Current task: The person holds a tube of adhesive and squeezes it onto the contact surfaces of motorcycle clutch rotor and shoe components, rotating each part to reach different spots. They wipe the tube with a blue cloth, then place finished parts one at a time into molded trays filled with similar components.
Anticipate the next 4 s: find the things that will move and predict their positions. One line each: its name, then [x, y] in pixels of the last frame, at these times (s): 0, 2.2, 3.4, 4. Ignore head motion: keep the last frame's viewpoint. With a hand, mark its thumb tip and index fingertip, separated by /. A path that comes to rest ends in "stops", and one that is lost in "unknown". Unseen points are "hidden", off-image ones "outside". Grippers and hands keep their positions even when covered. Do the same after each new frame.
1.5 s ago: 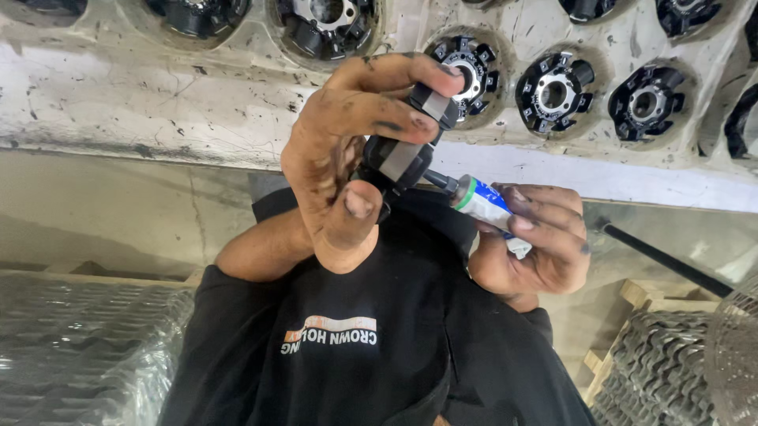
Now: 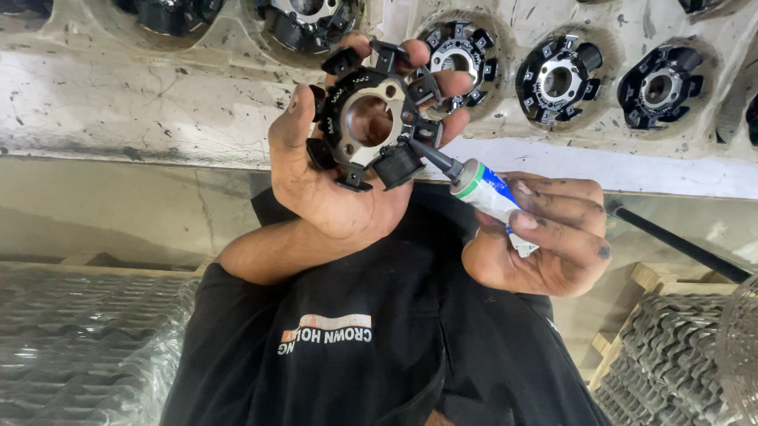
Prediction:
white and blue adhesive tube: [488, 195] [571, 158] [478, 206] [479, 204]
black rotor with silver hub: hidden outside [403, 135] [393, 121]
left hand: [293, 105]/[364, 79] outside [372, 195]/[423, 113] [341, 169]/[400, 90]
right hand: [480, 190]/[534, 218] [568, 175]/[608, 175] [471, 221]/[510, 248] [477, 206]/[513, 246]

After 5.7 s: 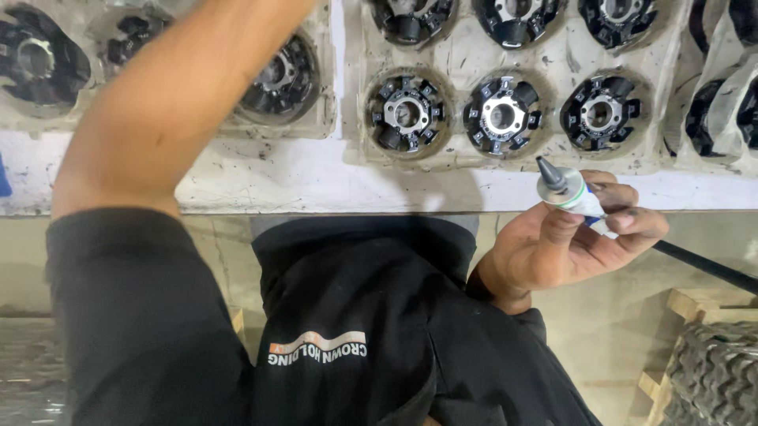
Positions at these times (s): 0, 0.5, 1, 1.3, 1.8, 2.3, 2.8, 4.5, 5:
white and blue adhesive tube: [576, 199] [595, 194] [577, 196] [479, 203] [455, 215] [458, 215] [476, 205] [592, 201] [591, 196]
black rotor with silver hub: hidden hidden hidden [336, 89] [354, 142] [362, 130] [354, 131] hidden hidden
right hand: [569, 213]/[611, 225] [597, 209]/[630, 214] [566, 208]/[613, 215] [479, 209]/[535, 222] [450, 223]/[492, 245] [457, 216]/[486, 245] [467, 206]/[514, 231] [587, 209]/[632, 215] [588, 206]/[624, 209]

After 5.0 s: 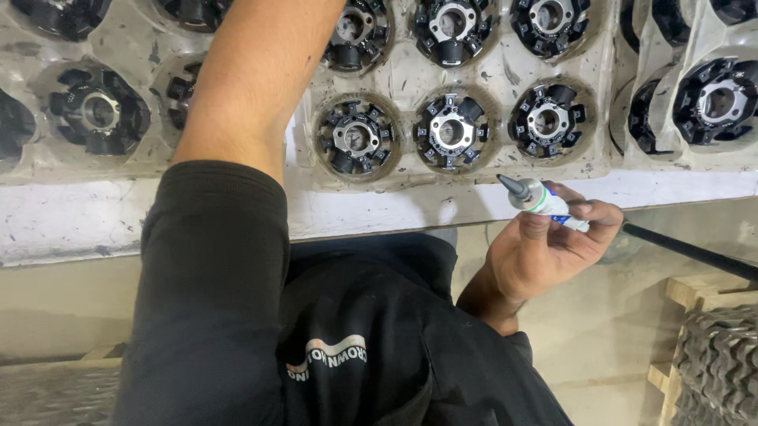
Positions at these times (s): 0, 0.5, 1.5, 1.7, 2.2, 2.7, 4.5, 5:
white and blue adhesive tube: [545, 204] [503, 212] [381, 263] [383, 262] [380, 257] [392, 245] [541, 209] [560, 214]
black rotor with silver hub: hidden [367, 61] [247, 226] [240, 213] [243, 203] [271, 189] hidden hidden
right hand: [541, 214]/[578, 213] [489, 220]/[542, 224] [369, 269]/[413, 292] [375, 262]/[415, 288] [375, 258]/[413, 284] [375, 229]/[432, 256] [529, 218]/[567, 222] [556, 222]/[584, 220]

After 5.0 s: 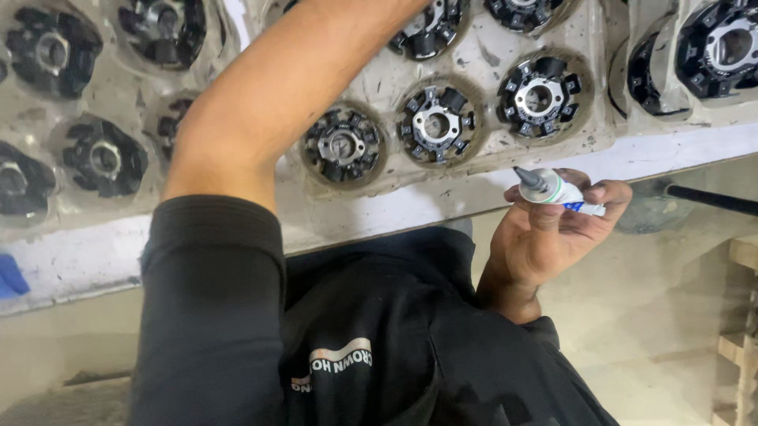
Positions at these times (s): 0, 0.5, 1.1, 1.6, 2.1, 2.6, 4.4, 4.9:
white and blue adhesive tube: [563, 195] [559, 209] [420, 251] [425, 255] [428, 254] [428, 247] [498, 245] [486, 253]
black rotor with silver hub: hidden [422, 94] [282, 198] [291, 218] [280, 208] [311, 189] hidden hidden
right hand: [556, 205]/[591, 197] [545, 222]/[593, 217] [407, 264]/[461, 270] [416, 263]/[455, 280] [421, 267]/[458, 277] [420, 243]/[473, 270] [484, 252]/[540, 260] [472, 262]/[527, 270]

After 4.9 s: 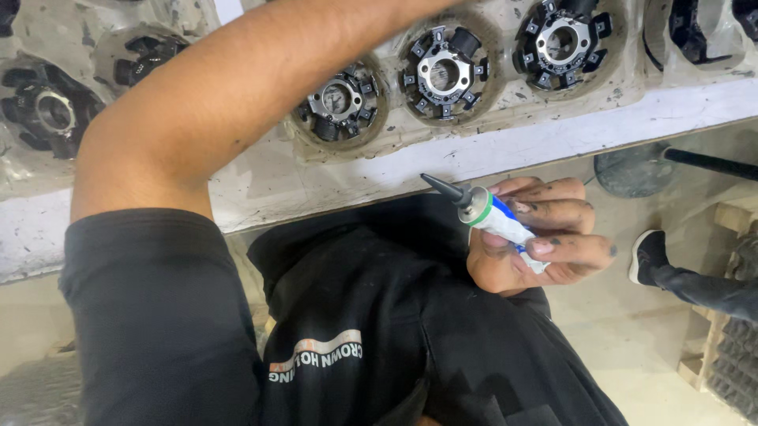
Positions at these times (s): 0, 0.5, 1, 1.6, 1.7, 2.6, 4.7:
white and blue adhesive tube: [499, 220] [573, 229] [444, 216] [397, 232] [394, 232] [399, 227] [558, 198]
black rotor with silver hub: hidden [529, 22] [240, 121] [211, 205] [220, 207] [236, 177] hidden
right hand: [484, 231]/[543, 238] [555, 241]/[610, 248] [436, 229]/[500, 218] [388, 254]/[438, 257] [389, 248]/[424, 255] [385, 247]/[422, 252] [541, 197]/[601, 219]

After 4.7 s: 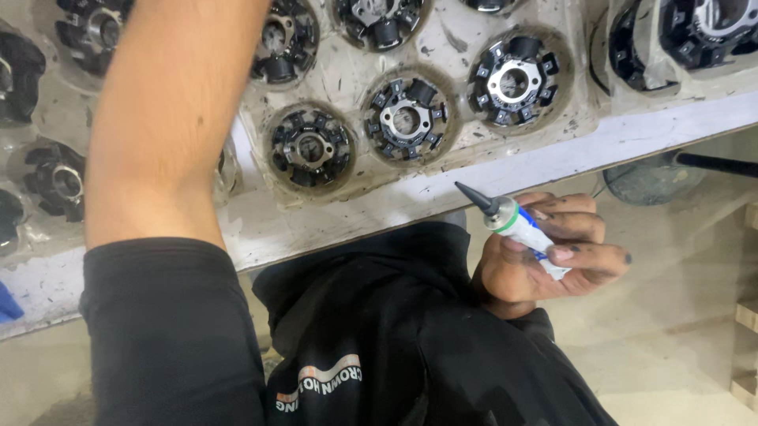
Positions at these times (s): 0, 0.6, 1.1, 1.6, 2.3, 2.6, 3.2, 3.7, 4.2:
white and blue adhesive tube: [522, 230] [537, 217] [518, 236] [427, 264] [379, 283] [382, 278] [367, 274] [370, 266] [357, 259]
black rotor with silver hub: hidden hidden [315, 154] [203, 215] [213, 280] [210, 264] [214, 238] [240, 226] [236, 216]
right hand: [503, 230]/[567, 247] [523, 225]/[576, 237] [497, 249]/[555, 251] [414, 276]/[472, 277] [370, 302]/[394, 309] [375, 308]/[394, 308] [362, 277]/[401, 295] [362, 265]/[400, 292] [355, 264]/[384, 285]

